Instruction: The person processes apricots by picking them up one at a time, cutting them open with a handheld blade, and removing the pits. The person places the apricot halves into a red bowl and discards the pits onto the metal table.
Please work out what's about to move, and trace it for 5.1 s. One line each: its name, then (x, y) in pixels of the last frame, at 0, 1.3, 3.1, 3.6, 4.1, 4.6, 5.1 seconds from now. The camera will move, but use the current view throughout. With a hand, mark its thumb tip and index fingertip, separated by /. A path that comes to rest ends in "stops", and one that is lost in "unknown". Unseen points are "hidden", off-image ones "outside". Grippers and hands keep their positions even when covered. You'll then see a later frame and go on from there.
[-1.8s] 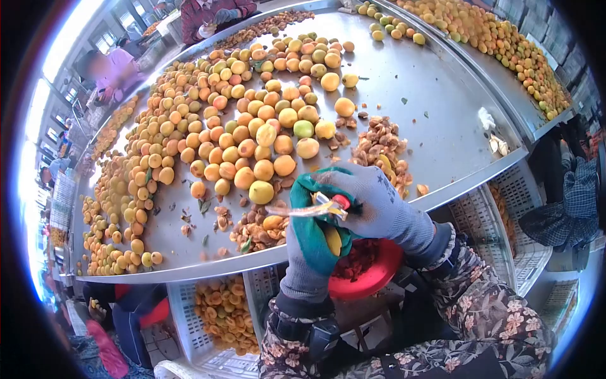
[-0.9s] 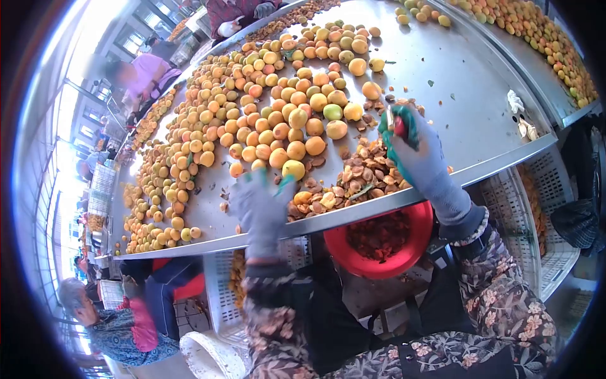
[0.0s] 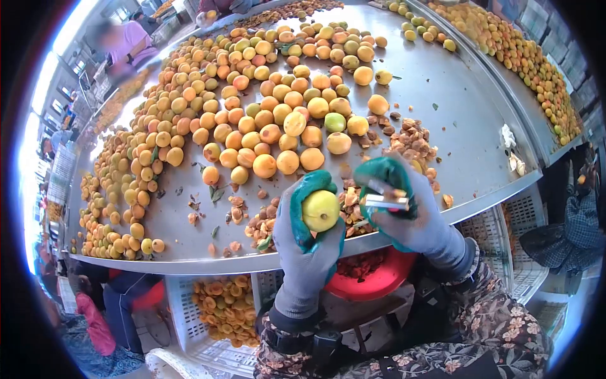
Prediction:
red-handled curved knife: (388, 198) (355, 171) (368, 201) (381, 196) (370, 188) (345, 187) (353, 199)
yellow apricot: (320, 210) (318, 203) (341, 192) (346, 185) (322, 169) (310, 168) (279, 179)
left hand: (339, 222)/(321, 182) (327, 211)/(310, 179) (360, 215)/(338, 174) (352, 200)/(339, 162) (339, 200)/(317, 163) (327, 187)/(318, 164) (286, 182)/(291, 163)
right hand: (367, 218)/(362, 174) (369, 180)/(370, 155) (372, 205)/(366, 186) (373, 201)/(365, 173) (353, 191)/(350, 167) (339, 199)/(336, 175) (354, 199)/(351, 186)

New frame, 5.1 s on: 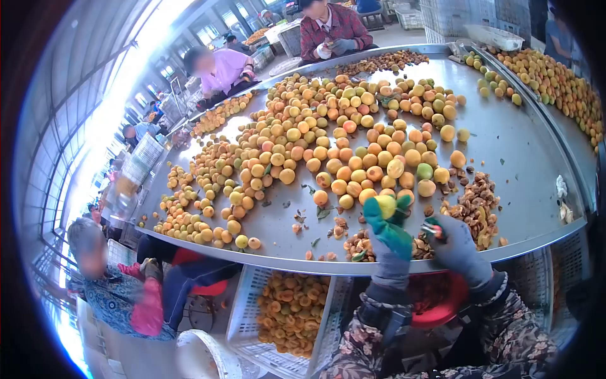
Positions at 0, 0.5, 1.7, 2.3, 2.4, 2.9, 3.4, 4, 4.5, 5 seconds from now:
red-handled curved knife: (432, 229) (461, 197) (480, 200) (470, 199) (472, 209) (488, 192) (426, 210) (454, 196) (520, 182) (521, 184)
yellow apricot: (384, 206) (435, 210) hidden hidden hidden (439, 224) (409, 223) (430, 230) (441, 222) (442, 220)
left hand: (390, 207)/(394, 196) (441, 217)/(428, 200) (470, 197)/(474, 197) (420, 234)/(422, 234) (414, 241)/(415, 239) (420, 205)/(443, 209) (414, 222)/(408, 206) (421, 224)/(429, 211) (429, 220)/(436, 211) (429, 216)/(437, 208)
right hand: (433, 229)/(432, 220) (448, 197)/(441, 190) (476, 201)/(474, 207) (463, 208)/(465, 216) (470, 213)/(472, 218) (479, 190)/(470, 194) (424, 222)/(417, 211) (451, 215)/(443, 200) (501, 172)/(485, 157) (499, 174)/(484, 161)

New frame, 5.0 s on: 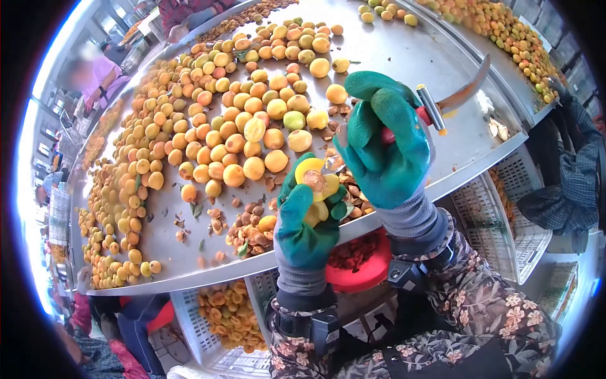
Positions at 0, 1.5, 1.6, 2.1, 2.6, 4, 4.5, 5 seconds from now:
red-handled curved knife: (433, 109) (303, 252) (302, 232) (420, 140) (389, 149) (306, 180) (387, 114) (367, 162)
yellow apricot: (316, 186) (259, 232) (263, 218) (320, 205) (314, 201) hidden (317, 196) (315, 189)
left hand: (292, 188)/(307, 170) (279, 241)/(260, 215) (312, 223)/(282, 201) (336, 211)/(303, 175) (330, 203)/(284, 177) (313, 189)/(294, 182) (332, 193)/(316, 169) (319, 176)/(306, 160)
right hand: (386, 100)/(355, 86) (291, 263)/(270, 218) (300, 242)/(278, 198) (370, 129)/(332, 114) (328, 160)/(321, 130) (292, 211)/(273, 174) (352, 133)/(325, 129) (328, 169)/(323, 152)

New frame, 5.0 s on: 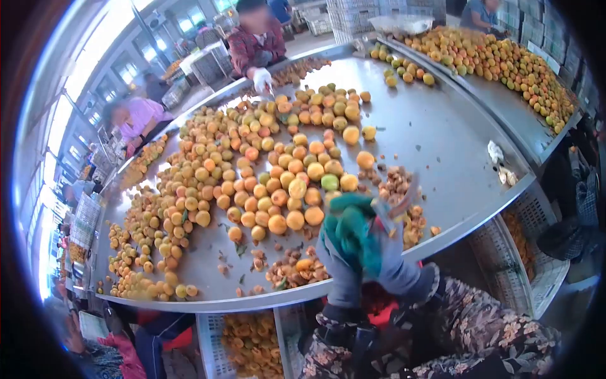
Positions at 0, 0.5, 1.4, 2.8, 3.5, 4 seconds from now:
red-handled curved knife: (386, 218) (352, 249) (370, 234) (394, 209) (412, 205) (373, 221)
pale yellow-green apricot: (297, 188) (297, 188) (297, 188) (297, 188) (334, 217) (323, 235)
left hand: (348, 228)/(339, 216) (366, 243)/(345, 215) (365, 240)/(365, 221) (296, 209)/(271, 192) (325, 229)/(320, 194) (319, 257)/(312, 211)
right hand: (356, 223)/(352, 210) (364, 257)/(348, 228) (361, 253)/(363, 229) (381, 214)/(381, 201) (395, 212)/(390, 190) (366, 238)/(359, 225)

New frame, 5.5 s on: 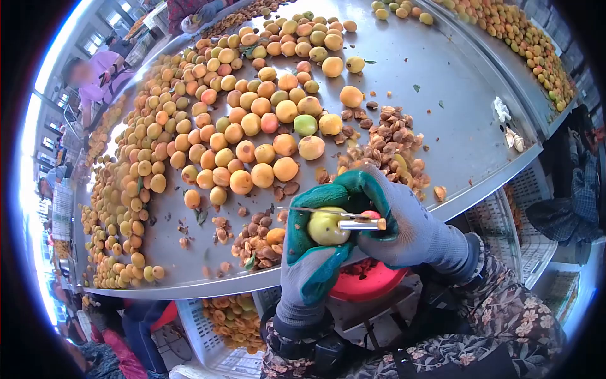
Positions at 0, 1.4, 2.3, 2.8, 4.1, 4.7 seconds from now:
red-handled curved knife: (361, 221) (351, 226) (357, 223) (357, 219) (382, 182) (335, 206)
pale yellow-green apricot: (328, 226) (278, 233) (298, 226) (311, 220) (335, 188) hidden
left hand: (346, 245)/(328, 196) (301, 245)/(273, 209) (318, 240)/(282, 195) (329, 242)/(305, 180) (343, 208)/(343, 190) (317, 188)/(332, 181)
right hand: (357, 236)/(344, 168) (347, 231)/(342, 214) (370, 229)/(360, 206) (360, 221)/(349, 196) (364, 186)/(363, 165) (326, 211)/(336, 185)

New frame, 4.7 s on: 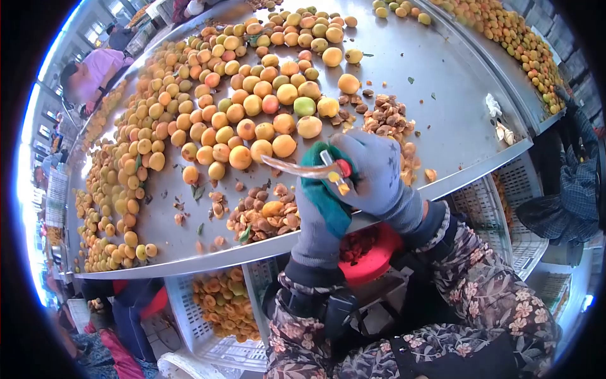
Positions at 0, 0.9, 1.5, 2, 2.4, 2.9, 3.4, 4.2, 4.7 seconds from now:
red-handled curved knife: (332, 171) (344, 179) (440, 127) (315, 188) (444, 122) (434, 142) (422, 102) (400, 90) (380, 131)
pale yellow-green apricot: hidden hidden (322, 163) (273, 188) (316, 208) (338, 207) (333, 197) (339, 195) (344, 214)
left hand: (315, 156)/(329, 151) (320, 164)/(339, 163) (298, 142)/(353, 155) (243, 183)/(268, 160) (278, 180)/(330, 174) (323, 187)/(340, 183) (320, 175)/(335, 168) (344, 186)/(333, 160) (352, 182)/(347, 161)
right hand: (324, 175)/(333, 151) (330, 180)/(354, 174) (411, 119)/(403, 122) (300, 189)/(300, 155) (380, 126)/(378, 79) (366, 170)/(353, 154) (363, 124)/(347, 103) (370, 119)/(345, 113) (367, 149)/(355, 114)

